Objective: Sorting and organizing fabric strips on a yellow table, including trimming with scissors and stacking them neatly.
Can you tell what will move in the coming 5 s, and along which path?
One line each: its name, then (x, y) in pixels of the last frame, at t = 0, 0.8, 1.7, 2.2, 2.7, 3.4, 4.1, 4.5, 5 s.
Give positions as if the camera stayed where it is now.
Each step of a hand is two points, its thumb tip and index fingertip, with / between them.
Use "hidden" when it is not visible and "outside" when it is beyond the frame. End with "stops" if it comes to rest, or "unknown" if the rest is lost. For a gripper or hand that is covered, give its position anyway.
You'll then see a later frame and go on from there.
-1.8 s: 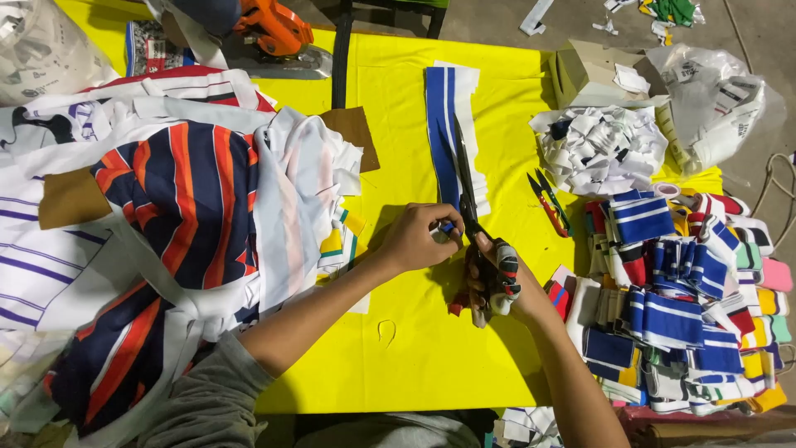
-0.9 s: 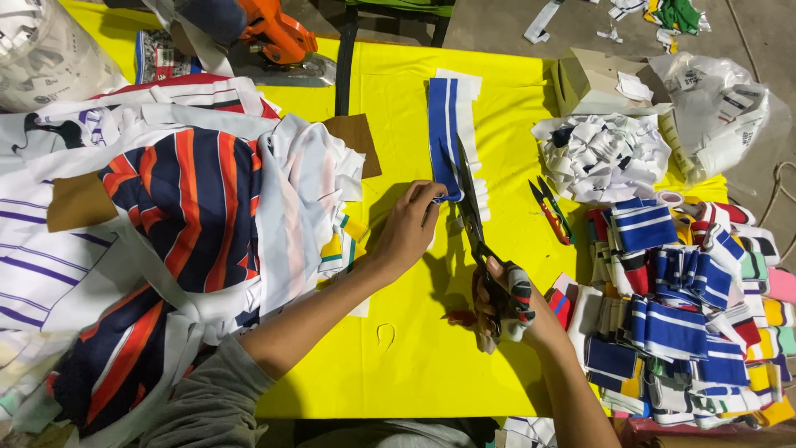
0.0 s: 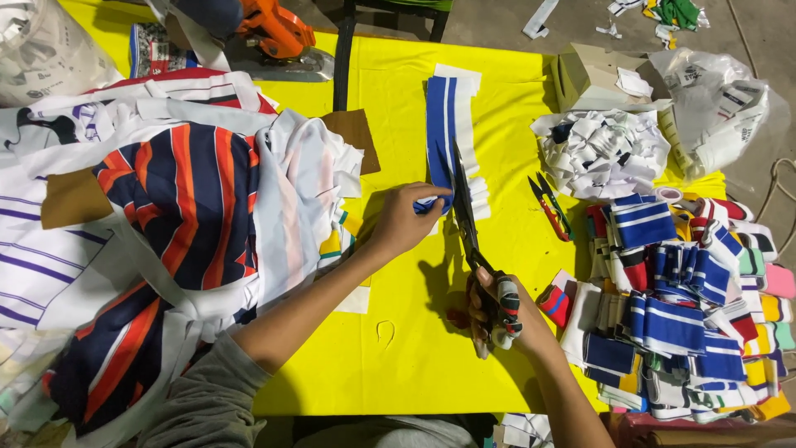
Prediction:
left hand: (441, 200)/(453, 190) (446, 209)/(451, 185) (448, 210)/(455, 184) (448, 211)/(454, 185) (447, 214)/(456, 188) (447, 216)/(458, 187) stops
right hand: (471, 269)/(472, 309) (461, 267)/(464, 307) (457, 271)/(463, 308) (460, 265)/(462, 313) (472, 257)/(473, 304) (465, 256)/(471, 303) (465, 255)/(470, 302) (470, 247)/(468, 293) (471, 251)/(476, 294)

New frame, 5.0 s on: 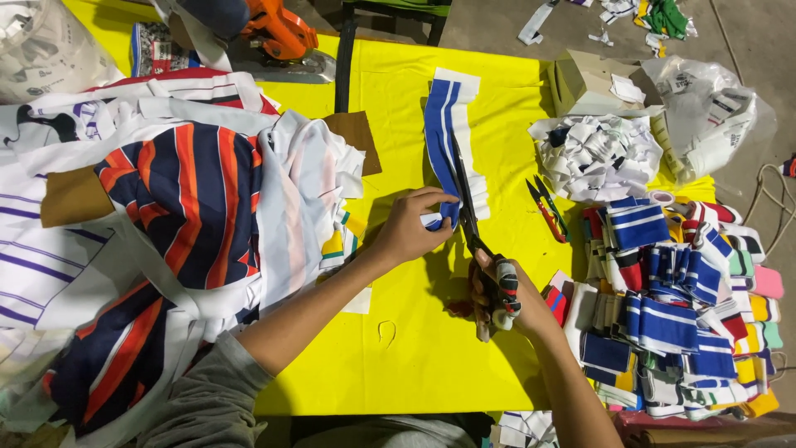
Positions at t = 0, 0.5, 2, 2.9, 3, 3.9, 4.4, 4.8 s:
left hand: (446, 223)/(457, 201) (448, 201)/(442, 187) (443, 208)/(453, 188) (444, 210)/(453, 191) (444, 210)/(453, 191) (443, 210)/(452, 192) (443, 210)/(454, 196) (444, 212)/(454, 201)
right hand: (470, 253)/(474, 295) (476, 268)/(478, 299) (458, 273)/(463, 308) (457, 271)/(463, 308) (456, 273)/(462, 311) (460, 262)/(467, 309) (471, 255)/(471, 300) (466, 251)/(467, 298)

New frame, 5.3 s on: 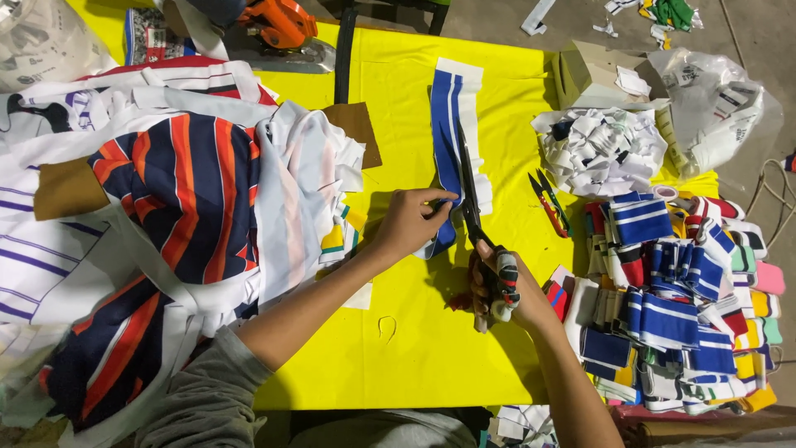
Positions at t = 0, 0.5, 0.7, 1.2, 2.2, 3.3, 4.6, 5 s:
large black tailor's scissors: (474, 228) (475, 222) (474, 222) (474, 220) (475, 216) stops
blue and white fabric strip: (445, 164) (449, 166) (447, 167) (448, 168) (451, 174) (452, 180) stops
left hand: (446, 205)/(456, 197) (449, 207)/(457, 202) (450, 208)/(456, 204) (452, 214)/(457, 208) (454, 226)/(458, 222) (454, 235)/(461, 234) (455, 252)/(447, 251) (454, 246)/(452, 244)
right hand: (469, 242)/(476, 286) (481, 232)/(478, 275) (471, 235)/(473, 279) (478, 238)/(483, 277) (482, 228)/(482, 265) (473, 235)/(481, 272) (485, 237)/(492, 267) (482, 234)/(495, 266)

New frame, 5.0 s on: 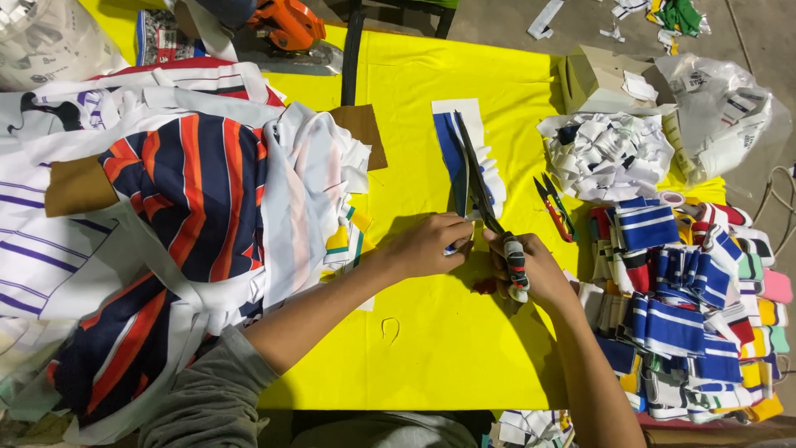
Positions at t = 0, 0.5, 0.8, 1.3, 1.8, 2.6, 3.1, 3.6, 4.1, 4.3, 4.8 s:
blue and white fabric strip: (459, 189) (461, 193) (461, 194) (463, 198) (463, 198) (461, 214) stops
left hand: (460, 248)/(459, 246) (463, 252)/(461, 257) (461, 256)/(459, 261) (463, 257)/(462, 268) (462, 260)/(462, 271) (448, 182)/(439, 143) (442, 185)/(440, 162) (446, 192)/(443, 166) stops
right hand: (489, 237)/(501, 270) (486, 235)/(498, 269) (493, 233)/(504, 263) (498, 219)/(510, 258) (493, 224)/(504, 258) (497, 238)/(501, 280) (496, 239)/(508, 275) (499, 243)/(519, 273) (508, 243)/(527, 270) (513, 237)/(535, 263) (515, 240)/(540, 266)

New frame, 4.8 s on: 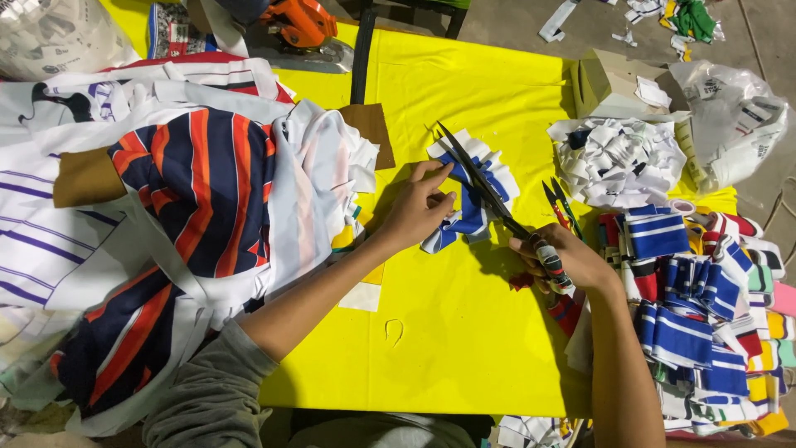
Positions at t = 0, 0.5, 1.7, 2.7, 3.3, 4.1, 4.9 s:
large black tailor's scissors: (505, 215) (504, 217) (503, 214) (503, 216) (501, 215) (541, 189) (541, 176)
blue and white fabric strip: (470, 218) (471, 218) (469, 217) (468, 218) (469, 216) (463, 218) (457, 203)
left hand: (453, 195)/(452, 167) (454, 196)/(452, 169) (453, 195)/(452, 169) (451, 194)/(451, 169) (450, 193)/(452, 171) (452, 190)/(447, 182) (457, 159)/(444, 148)
right hand: (519, 244)/(544, 270) (516, 243)/(541, 268) (509, 241)/(538, 267) (510, 239)/(534, 261) (509, 237)/(532, 263) (540, 223)/(554, 255) (467, 240)/(474, 217)

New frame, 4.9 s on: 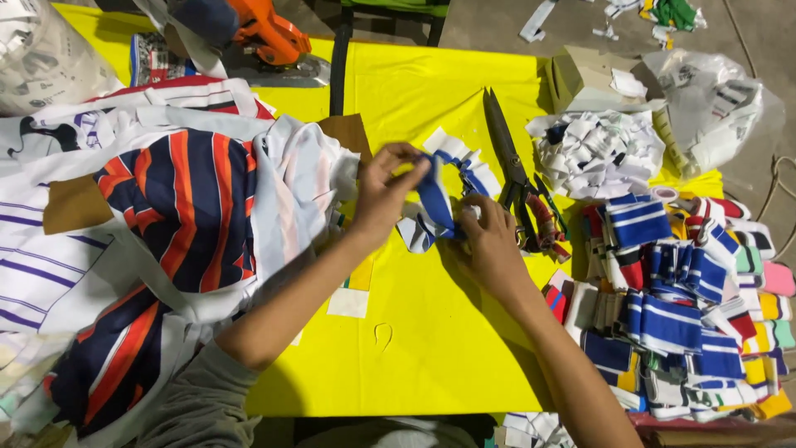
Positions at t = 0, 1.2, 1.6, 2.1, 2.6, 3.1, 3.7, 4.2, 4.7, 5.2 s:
blue and white fabric strip: (435, 207) (414, 201) (404, 187) (342, 207) (427, 262) (398, 236) (426, 238) (438, 240) (433, 227) (440, 234)
left hand: (429, 164)/(417, 154) (329, 114)/(323, 108) (301, 105)/(284, 95) (271, 63)/(291, 54) (457, 258)/(457, 232) (391, 230)/(393, 223) (447, 239)/(460, 223) (460, 228)/(469, 218) (468, 231)/(475, 199) (421, 237)/(419, 231)
right hand: (450, 242)/(455, 219) (473, 272)/(456, 220) (504, 259)/(504, 249) (439, 270)/(442, 253) (487, 260)/(493, 241) (478, 267)/(487, 254) (468, 252)/(471, 241) (466, 238)/(475, 221) (465, 239)/(479, 218) (545, 199)/(564, 192)

